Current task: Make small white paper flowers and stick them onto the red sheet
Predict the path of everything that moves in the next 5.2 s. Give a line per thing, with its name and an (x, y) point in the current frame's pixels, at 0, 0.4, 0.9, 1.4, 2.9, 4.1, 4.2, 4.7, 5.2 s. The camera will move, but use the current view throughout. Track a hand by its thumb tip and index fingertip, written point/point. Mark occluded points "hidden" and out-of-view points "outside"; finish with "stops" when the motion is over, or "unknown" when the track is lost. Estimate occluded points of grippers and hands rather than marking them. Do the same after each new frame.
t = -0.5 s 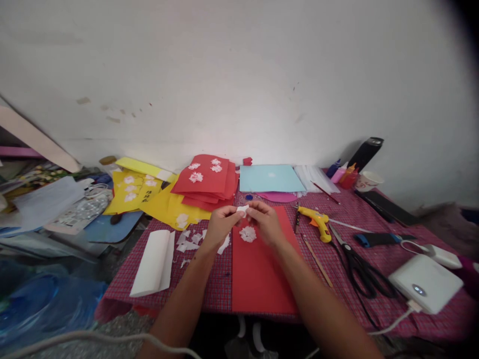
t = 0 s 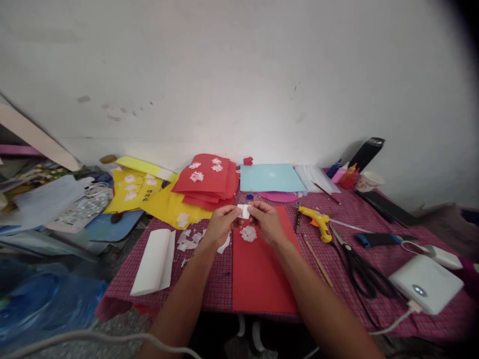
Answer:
right hand: (249, 208)/(249, 210) (249, 207)/(249, 211) (249, 207)/(249, 210) (247, 208)/(250, 208) (247, 210)/(244, 211) (250, 207)/(249, 212) (252, 206)/(252, 213) (260, 202)/(258, 208) (259, 202)/(256, 207)

